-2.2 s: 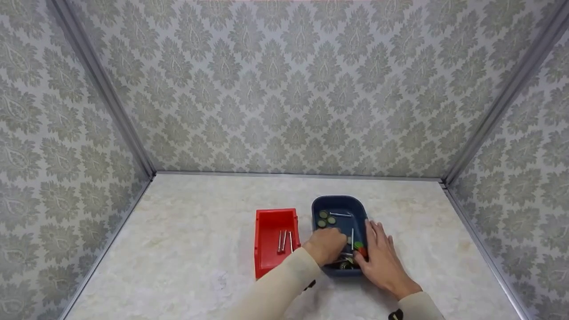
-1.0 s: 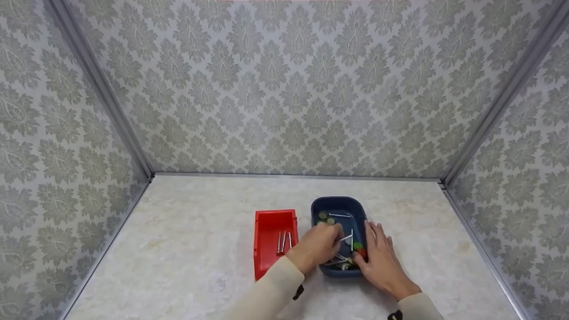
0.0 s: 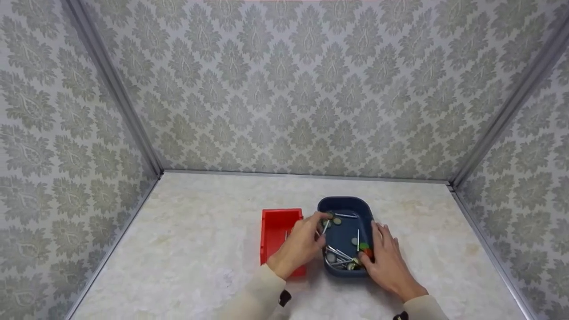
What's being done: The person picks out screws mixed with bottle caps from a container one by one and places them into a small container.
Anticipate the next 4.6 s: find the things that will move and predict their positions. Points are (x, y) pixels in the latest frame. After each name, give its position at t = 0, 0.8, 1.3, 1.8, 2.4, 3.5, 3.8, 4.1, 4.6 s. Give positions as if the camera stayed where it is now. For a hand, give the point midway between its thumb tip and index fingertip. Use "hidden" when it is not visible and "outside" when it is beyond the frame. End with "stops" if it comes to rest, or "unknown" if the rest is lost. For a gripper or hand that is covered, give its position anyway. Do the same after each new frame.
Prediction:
long silver screw: (325, 228) (302, 222) (295, 223) (293, 226) (292, 230) (294, 245) hidden hidden hidden
left hand: (324, 224) (302, 218) (293, 220) (291, 223) (290, 228) (290, 226) (297, 221) (311, 222) (331, 228)

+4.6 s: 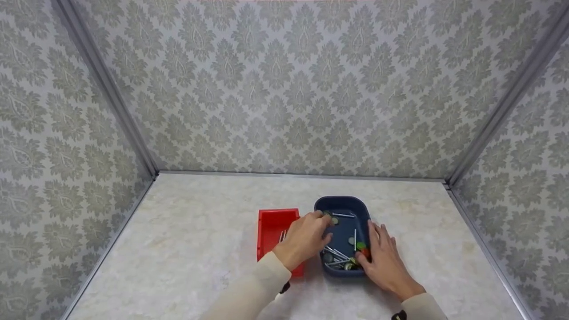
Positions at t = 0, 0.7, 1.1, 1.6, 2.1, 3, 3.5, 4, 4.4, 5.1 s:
long silver screw: hidden hidden hidden hidden hidden (350, 238) (346, 231) (341, 228) (334, 228) (320, 229)
left hand: (327, 228) (342, 240) (339, 249) (338, 252) (337, 249) (343, 235) (344, 230) (339, 225) (332, 225) (319, 227)

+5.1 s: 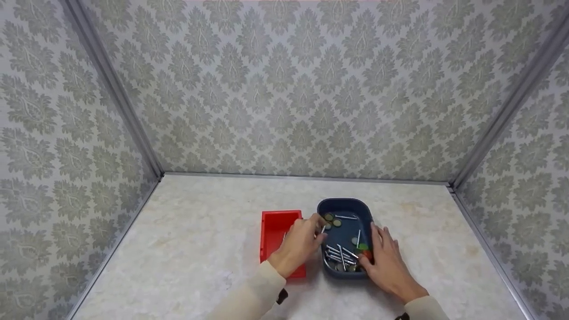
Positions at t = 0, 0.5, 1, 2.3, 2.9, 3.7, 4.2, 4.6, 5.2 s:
long silver screw: (323, 230) (311, 227) (297, 225) (289, 232) (288, 234) (289, 241) stops
left hand: (321, 228) (311, 225) (296, 222) (288, 227) (287, 230) (327, 234) (340, 249) stops

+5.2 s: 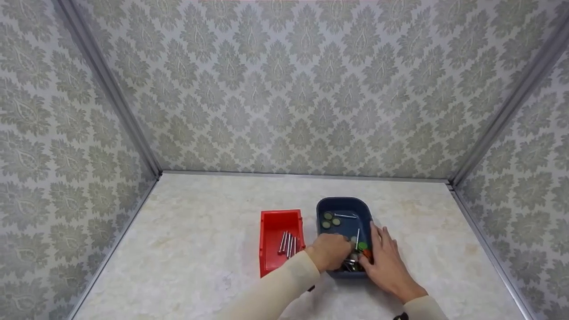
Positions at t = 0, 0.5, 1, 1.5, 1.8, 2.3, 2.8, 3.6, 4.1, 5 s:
long silver screw: hidden hidden hidden (344, 238) (337, 233) (322, 228) (313, 225) (300, 223) (293, 225) (291, 232)
left hand: (339, 250) (337, 252) (337, 242) (336, 238) (333, 229) (321, 225) (312, 222) (297, 220) (289, 221) (289, 231)

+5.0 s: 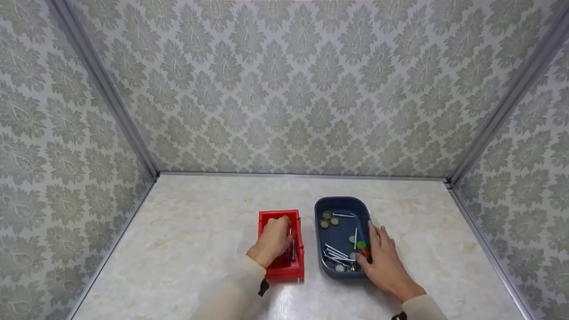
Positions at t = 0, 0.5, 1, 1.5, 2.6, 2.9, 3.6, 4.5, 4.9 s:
long silver screw: (289, 232) hidden hidden hidden (286, 243) stops
left hand: (287, 231) (286, 229) (290, 219) (309, 220) (338, 238) (340, 244) (337, 251) stops

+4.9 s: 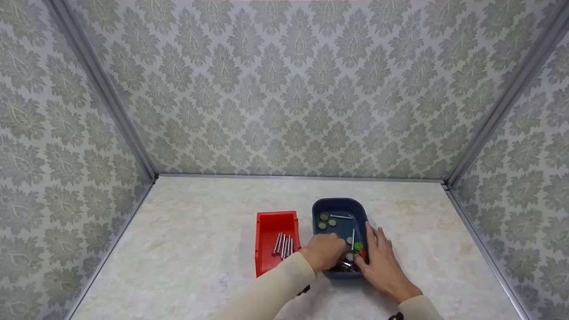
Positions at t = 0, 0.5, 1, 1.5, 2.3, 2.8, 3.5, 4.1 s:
long silver screw: hidden (342, 251) (337, 235) (318, 225) (293, 223) (285, 227) (281, 229) hidden
left hand: (335, 254) (335, 249) (328, 235) (312, 227) (286, 223) (282, 226) (278, 226) (282, 221)

